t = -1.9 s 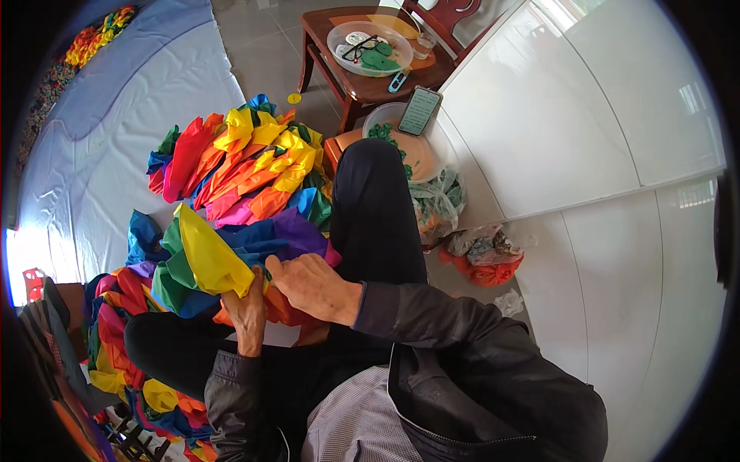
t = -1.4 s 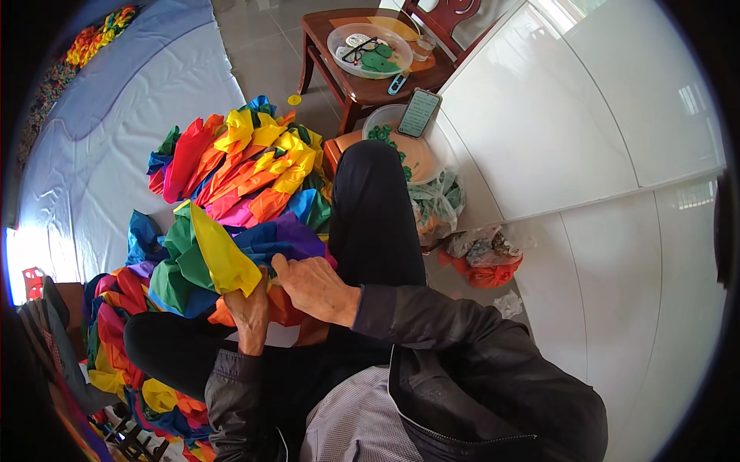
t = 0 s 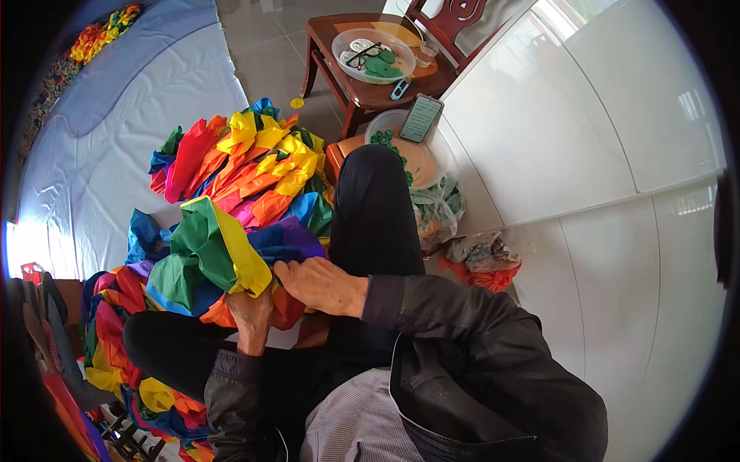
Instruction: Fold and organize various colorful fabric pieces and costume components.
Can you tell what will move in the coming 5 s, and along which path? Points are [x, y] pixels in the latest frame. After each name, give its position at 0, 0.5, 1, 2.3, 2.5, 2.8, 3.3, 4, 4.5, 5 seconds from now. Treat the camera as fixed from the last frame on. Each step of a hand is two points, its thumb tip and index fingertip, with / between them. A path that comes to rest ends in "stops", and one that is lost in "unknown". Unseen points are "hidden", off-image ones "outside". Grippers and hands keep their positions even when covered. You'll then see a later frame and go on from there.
right hand: [291, 290]/[287, 273] [289, 288]/[290, 279] [281, 277]/[289, 292] [282, 288]/[295, 292] [285, 284]/[298, 279] [284, 287]/[294, 281] [286, 283]/[291, 275] [278, 285]/[288, 281] [282, 282]/[292, 273] [279, 284]/[289, 280]

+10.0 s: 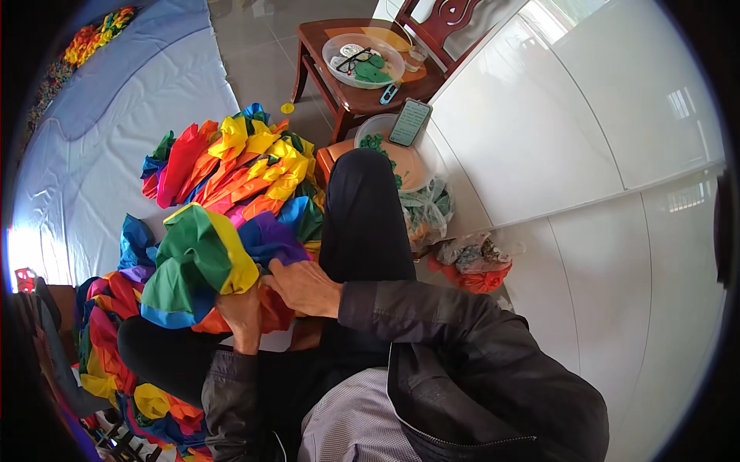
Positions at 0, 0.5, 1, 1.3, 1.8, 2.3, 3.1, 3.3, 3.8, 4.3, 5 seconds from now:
left hand: [256, 268]/[236, 263] [256, 270]/[238, 269] [262, 271]/[241, 271] [263, 273]/[242, 270] [261, 286]/[250, 276] [258, 271]/[235, 263] [258, 270]/[240, 268] [258, 271]/[240, 268] [258, 272]/[237, 268] [229, 262]/[220, 267] [229, 261]/[223, 267]
right hand: [268, 280]/[282, 275] [269, 289]/[282, 281] [272, 289]/[274, 282] [268, 281]/[276, 289] [279, 276]/[290, 289] [268, 285]/[278, 279] [268, 284]/[279, 281] [268, 283]/[279, 281] [266, 278]/[275, 280] [301, 396]/[259, 401] [262, 352]/[243, 340]

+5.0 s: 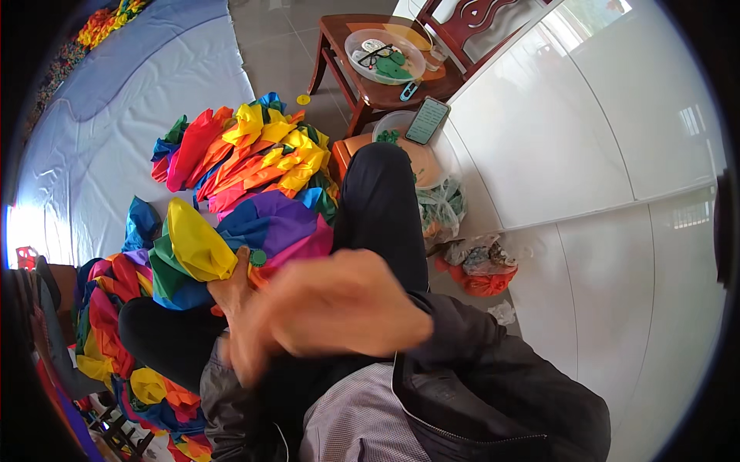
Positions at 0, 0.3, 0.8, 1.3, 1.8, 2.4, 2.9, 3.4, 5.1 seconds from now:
rainbow umbrella: [239, 247] [246, 245] [248, 245] [246, 246] [245, 248] [252, 249] [259, 247] [263, 256] [279, 257]
left hand: [246, 243]/[238, 249] [254, 249]/[246, 249] [259, 248]/[250, 252] [264, 249]/[253, 250] [265, 250]/[251, 248] [258, 248]/[251, 248] [247, 250]/[245, 243] [199, 266]/[202, 262] [284, 279]/[262, 255]
right hand: [288, 333]/[267, 320] [267, 261]/[277, 250] [274, 264]/[287, 256] [277, 268]/[292, 261] [273, 266]/[290, 262] [270, 261]/[288, 251] [284, 244]/[298, 233] [303, 220]/[310, 212] [286, 251]/[280, 236]

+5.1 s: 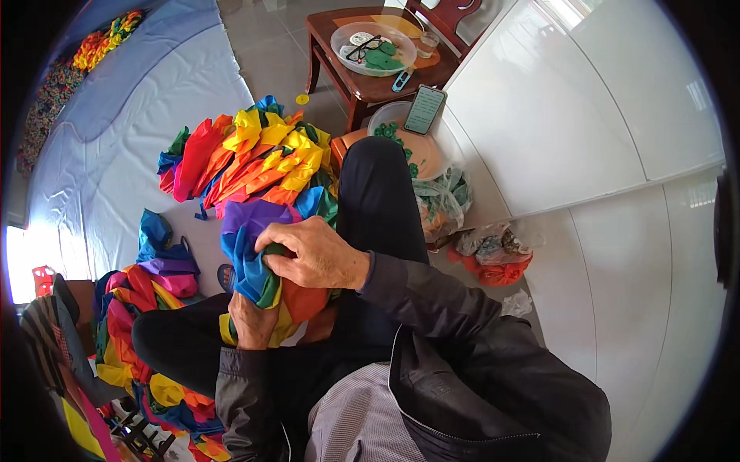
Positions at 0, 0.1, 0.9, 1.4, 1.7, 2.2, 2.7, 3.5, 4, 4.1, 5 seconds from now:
rainbow umbrella: [268, 266] [258, 266] [86, 344] [126, 369] [126, 356] stops
rainbow umbrella: hidden hidden [280, 230] [280, 230] [280, 230] [280, 230] [280, 230] [274, 230] [235, 212] [223, 206] [256, 229]
left hand: [280, 286]/[256, 265] [266, 280]/[242, 260] [91, 353]/[79, 353] [132, 349]/[119, 347] [156, 264]/[150, 254] [293, 265]/[284, 253] [301, 253]/[296, 238] [264, 238]/[256, 226] [201, 225]/[186, 207] [195, 231]/[180, 212] [197, 283]/[186, 251]
right hand: [270, 261]/[262, 247] [263, 247]/[257, 230] [308, 231]/[306, 233] [301, 231]/[300, 232] [300, 210]/[300, 213] [288, 222]/[286, 226] [285, 219]/[283, 222] [288, 210]/[286, 213] [301, 196]/[298, 196] [306, 191]/[302, 189] [323, 174]/[302, 181]

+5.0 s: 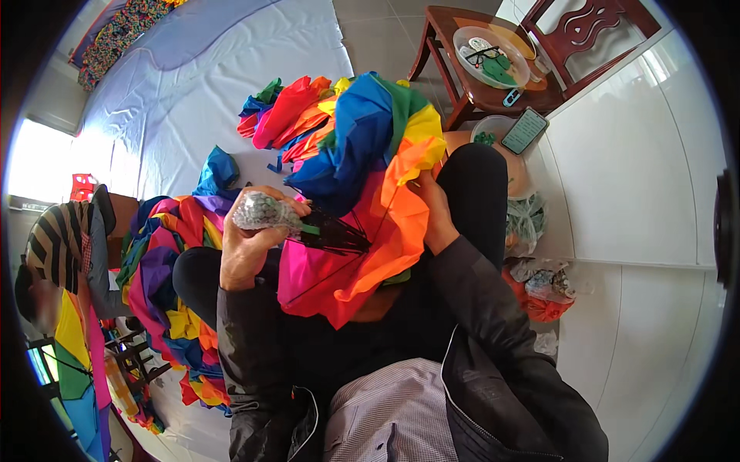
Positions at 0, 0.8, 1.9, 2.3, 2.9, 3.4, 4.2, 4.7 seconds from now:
rainbow umbrella: [358, 196] [383, 187] [339, 228] [339, 227] [339, 230] [334, 232] [339, 234] [343, 240]
left hand: [281, 232]/[278, 197] [320, 204]/[312, 176] [338, 244]/[350, 228] [303, 234]/[328, 219] [323, 233]/[330, 224] [305, 226]/[322, 215] [331, 231]/[325, 215] [362, 246]/[361, 238]
right hand: [426, 163]/[402, 164] [435, 164]/[418, 154] [345, 245]/[343, 226] [331, 269]/[331, 240] [338, 283]/[330, 269] [368, 246]/[358, 234] [364, 207]/[364, 204] [360, 207]/[367, 209]

